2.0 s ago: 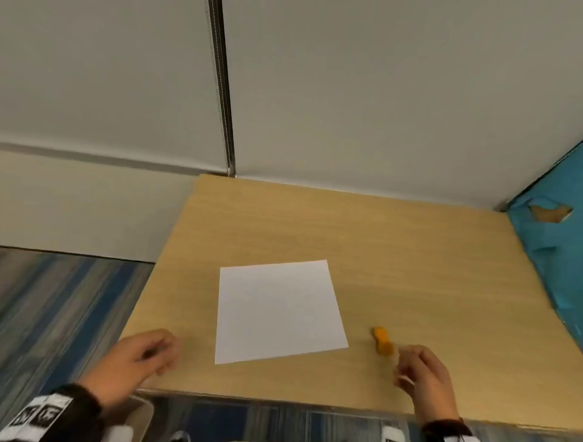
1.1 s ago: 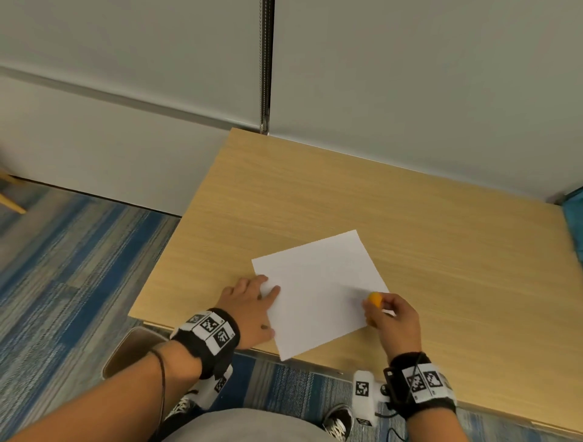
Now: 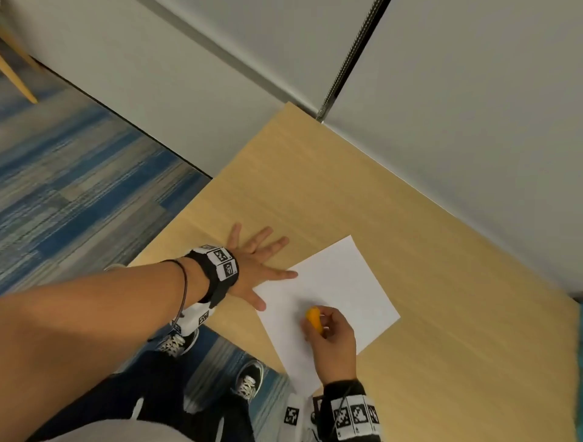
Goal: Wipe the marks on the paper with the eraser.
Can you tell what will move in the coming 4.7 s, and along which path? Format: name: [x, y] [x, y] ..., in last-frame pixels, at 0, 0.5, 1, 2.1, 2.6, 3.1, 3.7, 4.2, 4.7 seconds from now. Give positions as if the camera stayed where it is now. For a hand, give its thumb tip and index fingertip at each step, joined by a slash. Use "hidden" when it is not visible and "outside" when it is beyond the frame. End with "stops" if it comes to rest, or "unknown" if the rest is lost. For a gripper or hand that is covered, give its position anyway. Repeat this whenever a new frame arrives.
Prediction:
white sheet of paper: [326, 303] [316, 319] stops
orange eraser: [314, 318] [299, 300] [297, 297] [293, 296] [289, 298] [284, 302] stops
right hand: [305, 322]/[310, 316] [293, 302]/[296, 303] [289, 298]/[295, 301] [282, 300]/[292, 293] [279, 302]/[289, 298] [274, 305]/[286, 302] stops

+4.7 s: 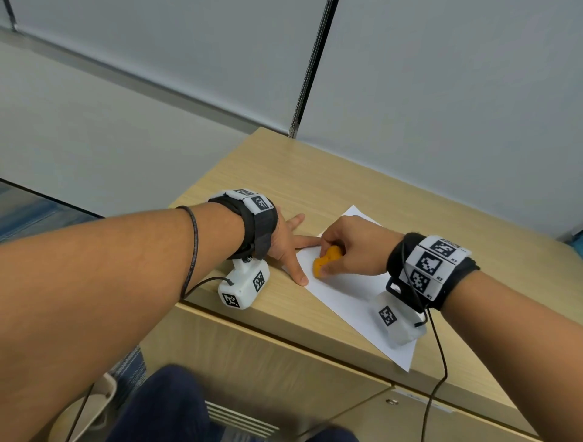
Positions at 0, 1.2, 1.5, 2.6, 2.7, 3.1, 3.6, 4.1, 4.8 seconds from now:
white sheet of paper: [363, 284] [345, 253] [341, 257] [341, 257] [341, 257] [341, 257] [344, 269] [350, 284] [344, 286]
orange eraser: [326, 261] [334, 265] [329, 265] [321, 262] [347, 246] [346, 244] [358, 256] [340, 248] [336, 244]
left hand: [304, 285]/[322, 236] [300, 292]/[330, 244] [300, 293]/[329, 245] [300, 292]/[325, 245] [300, 294]/[332, 244] [300, 292]/[332, 244] [291, 278]/[335, 243] [304, 291]/[341, 242] [305, 288]/[338, 244]
right hand: [315, 268]/[327, 263] [321, 268]/[346, 273] [314, 271]/[339, 272] [308, 271]/[333, 271] [330, 255]/[352, 257] [329, 257]/[351, 257] [346, 258]/[366, 259] [332, 251]/[343, 255] [326, 256]/[342, 255]

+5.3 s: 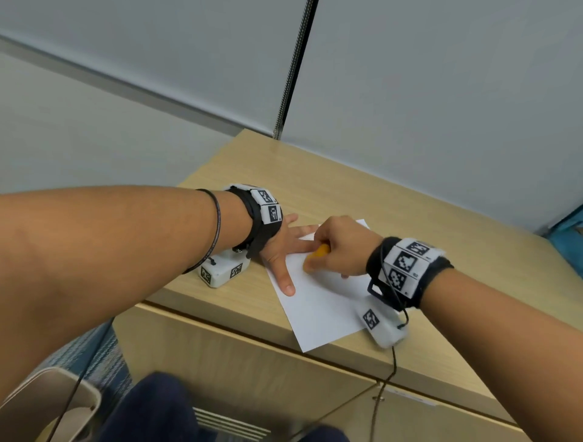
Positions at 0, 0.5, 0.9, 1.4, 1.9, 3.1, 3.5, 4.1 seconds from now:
white sheet of paper: [326, 286] [326, 286] [330, 286] [315, 264] [307, 257] stops
orange eraser: [318, 254] [313, 262] [329, 263] [347, 266] [321, 263] [327, 258] [331, 247] [341, 264]
left hand: [289, 291]/[324, 245] [287, 293]/[321, 246] [295, 300]/[323, 241] [301, 306]/[332, 253] [298, 308]/[323, 251] [295, 307]/[325, 248] [294, 306]/[324, 247] [275, 290]/[322, 241]
right hand: [306, 264]/[323, 263] [305, 273]/[321, 269] [317, 270]/[337, 272] [336, 271]/[345, 267] [314, 267]/[332, 267] [316, 264]/[338, 265] [319, 259]/[341, 259] [329, 268]/[343, 269]

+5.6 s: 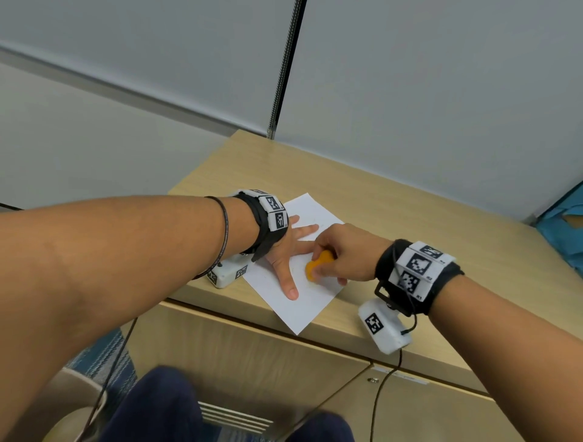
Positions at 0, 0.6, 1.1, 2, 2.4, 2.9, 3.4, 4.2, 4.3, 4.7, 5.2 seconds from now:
white sheet of paper: [299, 262] [299, 262] [299, 262] [299, 262] [302, 260] [300, 265] [300, 275] stops
orange eraser: [319, 264] [320, 265] [318, 277] [317, 262] [324, 257] [364, 253] [352, 260] [345, 258] [341, 265] [353, 250] [345, 253]
left hand: [290, 295]/[324, 244] [290, 296]/[324, 241] [290, 297]/[325, 242] [290, 296]/[325, 242] [292, 295]/[328, 237] [314, 288]/[320, 237] [334, 294]/[343, 238] stops
right hand: [310, 271]/[316, 267] [310, 273]/[321, 270] [311, 284]/[320, 280] [308, 267]/[318, 267] [317, 260]/[328, 260] [357, 261]/[368, 262] [345, 268]/[357, 267] [338, 265]/[357, 265] [335, 271]/[356, 270] [346, 255]/[363, 257] [339, 257]/[358, 257]

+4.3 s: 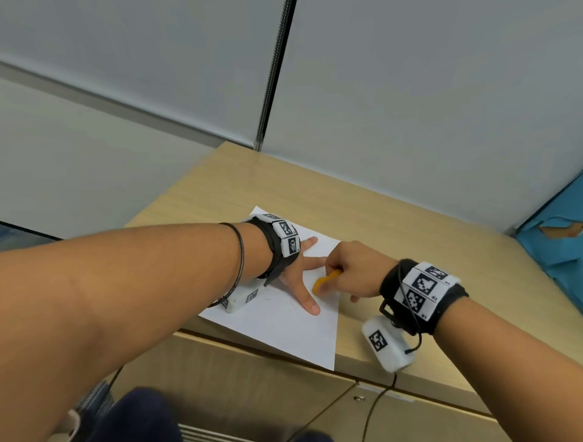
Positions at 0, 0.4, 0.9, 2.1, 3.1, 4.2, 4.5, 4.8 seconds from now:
orange eraser: [325, 281] [338, 265] [330, 269] [320, 260] [314, 265] [329, 254] [333, 263] [318, 267]
left hand: [315, 313]/[330, 256] [315, 312]/[333, 255] [315, 314]/[331, 254] [314, 312]/[325, 247] [314, 312]/[322, 249] [314, 314]/[325, 247] [284, 301]/[312, 245] [275, 305]/[298, 247]
right hand: [319, 287]/[341, 285] [331, 271]/[348, 272] [324, 273]/[342, 272] [316, 264]/[331, 269] [312, 266]/[330, 268] [322, 254]/[343, 262] [329, 266]/[349, 273] [310, 269]/[318, 265]

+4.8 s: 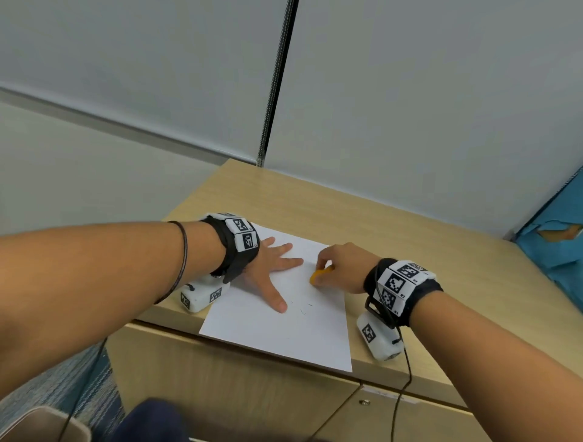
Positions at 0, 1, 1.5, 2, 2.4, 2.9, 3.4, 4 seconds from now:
white sheet of paper: [283, 293] [285, 297] [275, 293] [286, 302] stops
orange eraser: [320, 274] [307, 279] [310, 289] [304, 275] [291, 285] [301, 266] [296, 282] [306, 265]
left hand: [280, 311]/[300, 256] [285, 315]/[301, 256] [266, 302]/[303, 254] [271, 310]/[297, 254] [270, 313]/[300, 260] [271, 313]/[301, 255] [271, 316]/[302, 259] [275, 312]/[299, 255]
right hand: [312, 276]/[319, 272] [301, 284]/[313, 283] [302, 290]/[315, 289] [294, 279]/[301, 278] [283, 293]/[287, 288] [291, 273]/[300, 270] [288, 290]/[295, 284] [303, 271]/[312, 275]

